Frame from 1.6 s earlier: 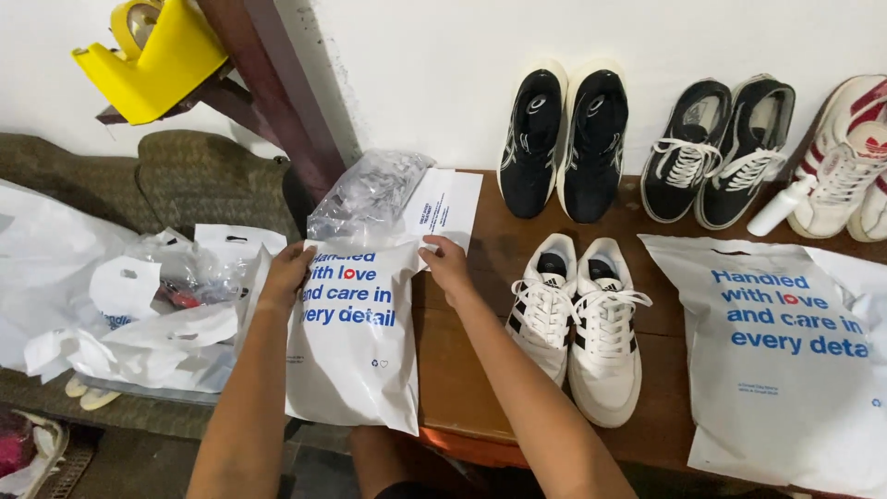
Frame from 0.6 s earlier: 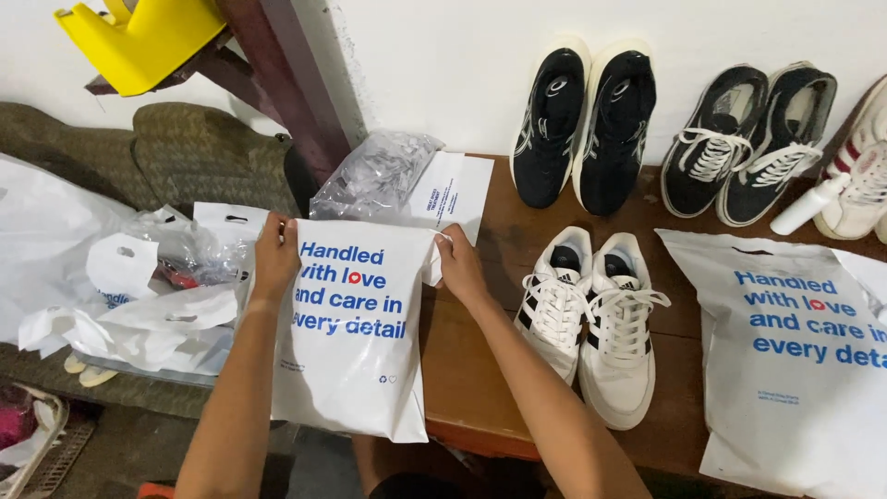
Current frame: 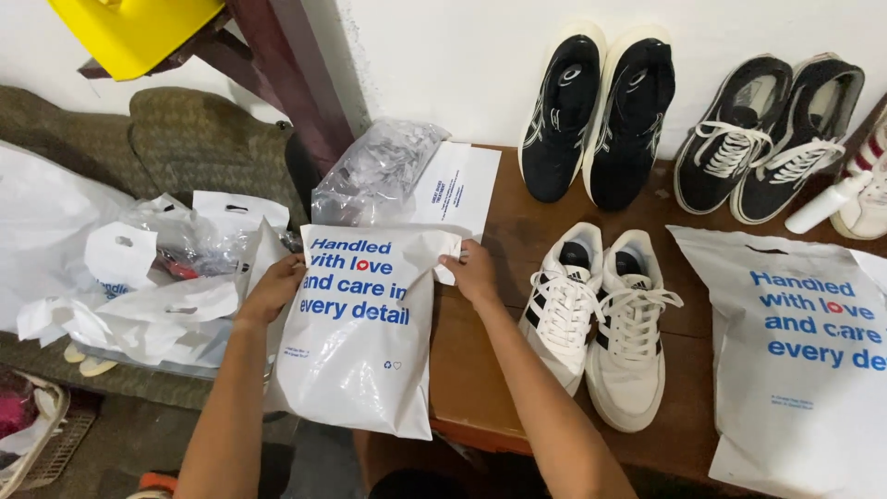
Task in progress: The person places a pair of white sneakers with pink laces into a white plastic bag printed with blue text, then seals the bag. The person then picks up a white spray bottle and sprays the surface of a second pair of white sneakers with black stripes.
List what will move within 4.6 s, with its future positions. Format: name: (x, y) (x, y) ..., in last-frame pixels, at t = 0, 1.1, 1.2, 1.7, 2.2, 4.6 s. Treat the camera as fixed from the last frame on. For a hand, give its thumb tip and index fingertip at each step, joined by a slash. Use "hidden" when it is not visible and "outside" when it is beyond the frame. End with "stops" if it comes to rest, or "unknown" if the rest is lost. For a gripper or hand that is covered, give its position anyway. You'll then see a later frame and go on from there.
white plastic bag with blue text: (356, 326) (364, 310) (367, 306) stops
left hand: (317, 268)/(320, 260) (334, 237)/(302, 230) (313, 241)/(290, 235) (575, 393)/(527, 314) (570, 398)/(528, 324) (565, 385)/(529, 324)
right hand: (438, 253)/(452, 248) (415, 273)/(462, 257) (427, 301)/(466, 273) (588, 407)/(675, 367) (599, 408)/(672, 364) unknown

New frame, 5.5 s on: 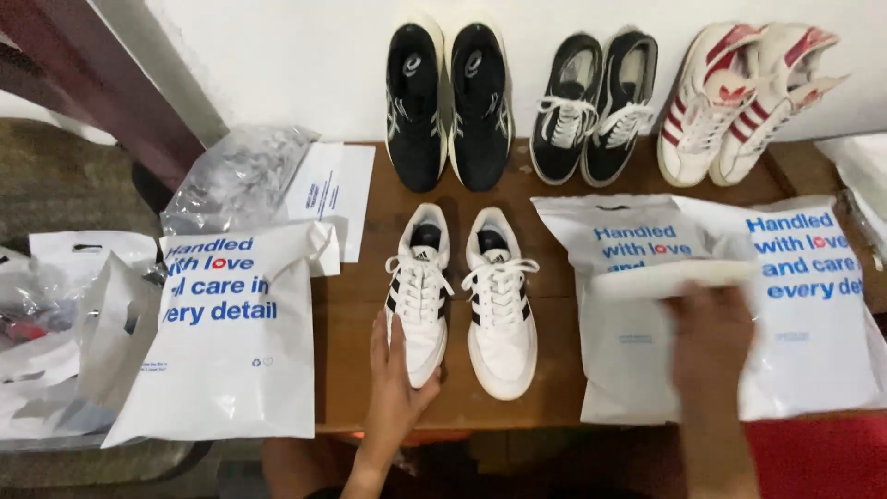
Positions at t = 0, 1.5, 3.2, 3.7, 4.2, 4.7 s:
white spray bottle: (672, 279) (644, 339) (793, 341) (630, 327) (594, 357) (850, 375)
left hand: (440, 367)/(395, 315) (504, 399)/(535, 373) (433, 363)/(393, 317) stops
right hand: (716, 279)/(723, 258) (678, 338)/(681, 305) (830, 339)/(815, 307) (648, 321)/(648, 284) (621, 338)/(622, 288) (819, 322)/(804, 340)

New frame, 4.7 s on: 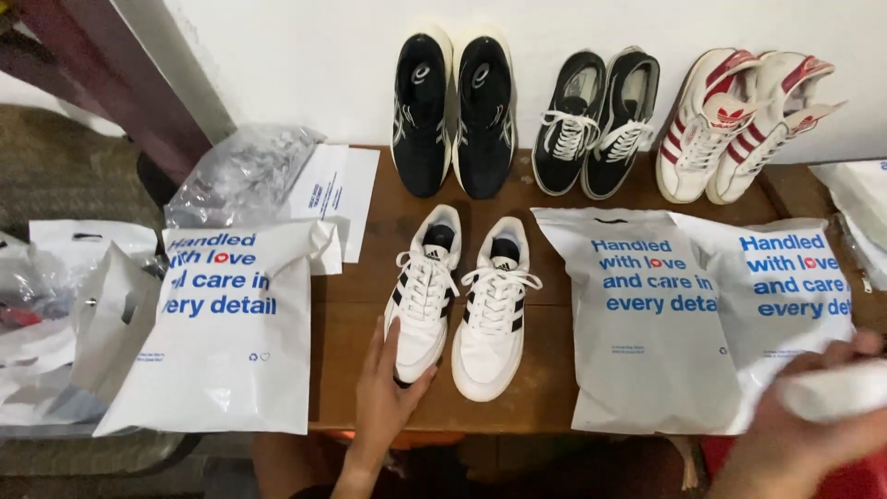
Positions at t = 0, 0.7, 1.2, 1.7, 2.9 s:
white spray bottle: (838, 392) (782, 374) (748, 368) (753, 375) (782, 400)
right hand: (809, 339)/(795, 356) (816, 336)/(818, 340) (836, 349)/(811, 329) (793, 339)/(804, 315) (815, 379)/(823, 349)

